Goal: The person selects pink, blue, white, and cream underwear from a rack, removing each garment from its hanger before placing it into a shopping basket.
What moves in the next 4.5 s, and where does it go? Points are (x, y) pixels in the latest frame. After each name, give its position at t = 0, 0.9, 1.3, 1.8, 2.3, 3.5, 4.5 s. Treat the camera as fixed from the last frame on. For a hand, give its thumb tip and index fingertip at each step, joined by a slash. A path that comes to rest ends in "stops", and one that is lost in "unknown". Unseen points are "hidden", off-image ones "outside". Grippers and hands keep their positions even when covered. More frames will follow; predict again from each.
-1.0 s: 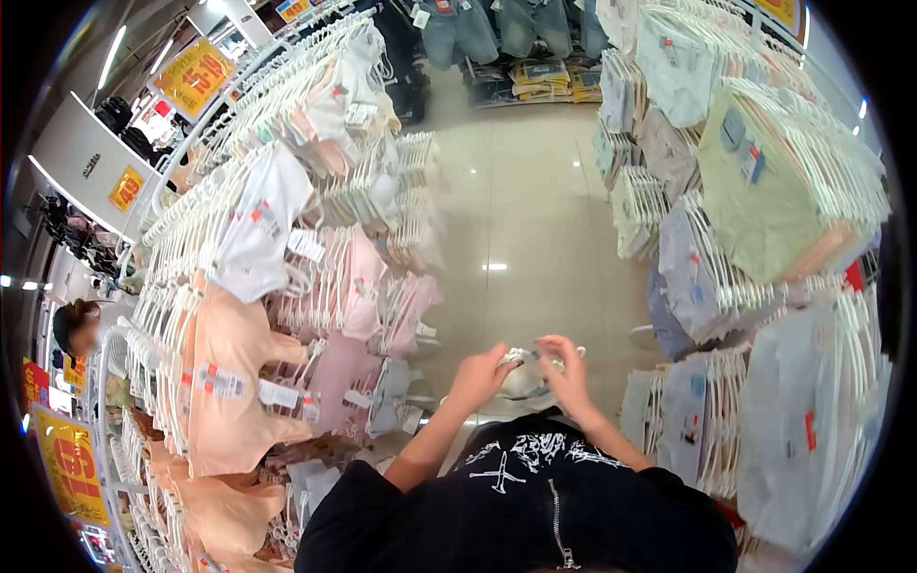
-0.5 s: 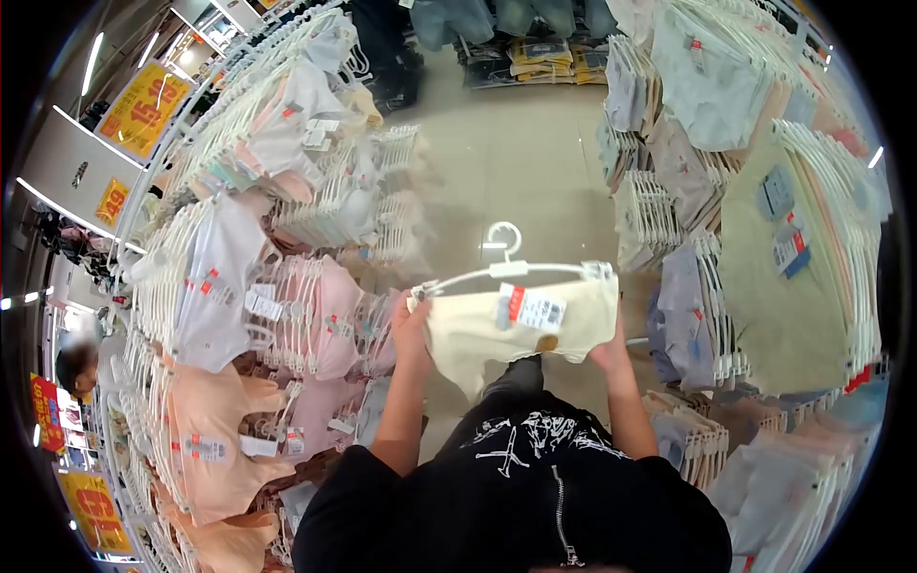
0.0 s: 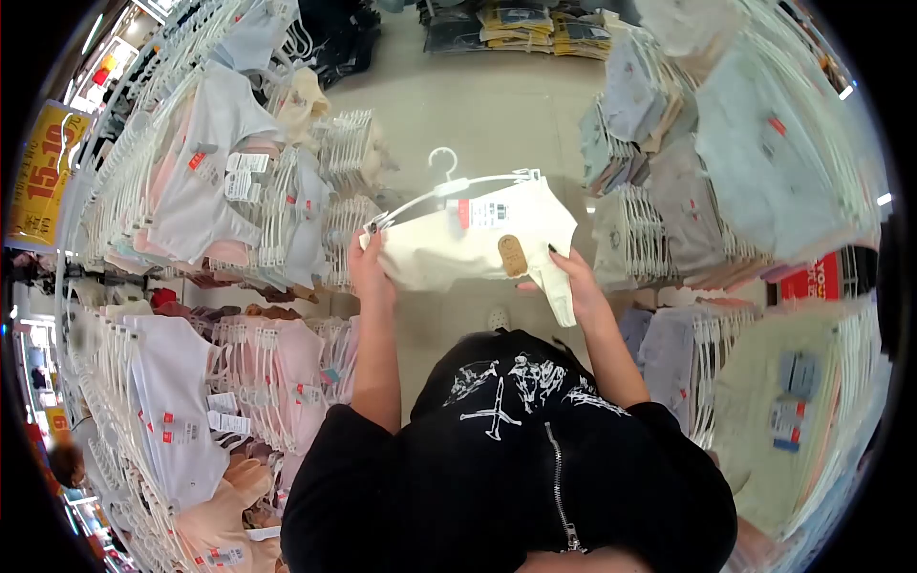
cream bra on a white hanger: (473, 241) (409, 110) (355, 101) (310, 129) (297, 148) hidden hidden
left hand: (376, 231)/(373, 224) (356, 90)/(354, 97) (317, 91)/(315, 97) (289, 122)/(283, 127) (378, 172)/(371, 175) (530, 10)/(527, 8) (647, 20)/(645, 18)
right hand: (554, 250)/(540, 234) (499, 78)/(491, 82) (454, 60)/(448, 61) (420, 53)/(417, 56) (488, 70)/(488, 71) (589, 63)/(590, 68) (663, 90)/(658, 91)

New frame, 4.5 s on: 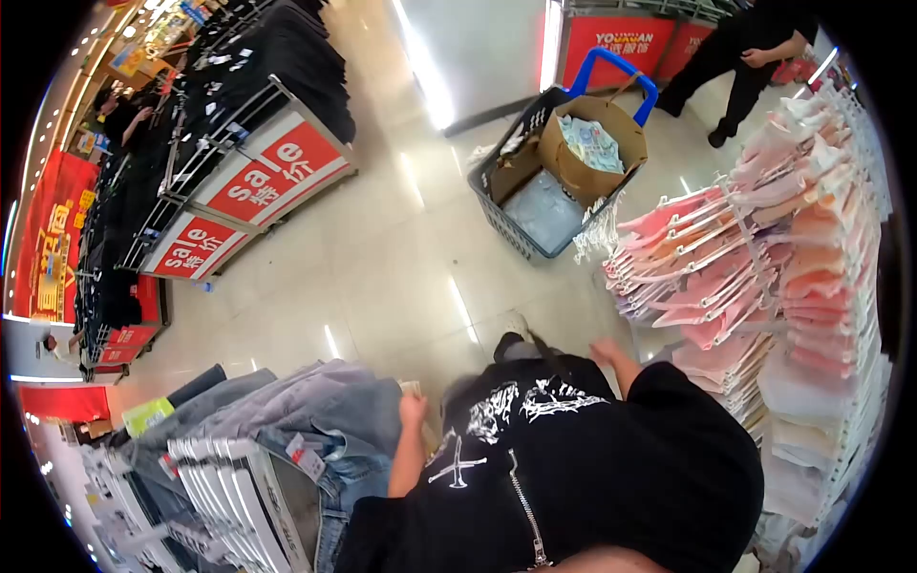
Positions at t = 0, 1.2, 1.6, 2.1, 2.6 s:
empty white plastic hanger: hidden hidden hidden (484, 154) (474, 136)
left hand: (426, 397)/(421, 401) (423, 171)/(420, 172) (490, 136)/(490, 134) (495, 146)/(493, 146) (461, 143)/(460, 143)
right hand: (589, 346)/(592, 353) (501, 261)/(499, 261) (526, 283)/(522, 282) (505, 272)/(503, 273) (556, 146)/(559, 139)

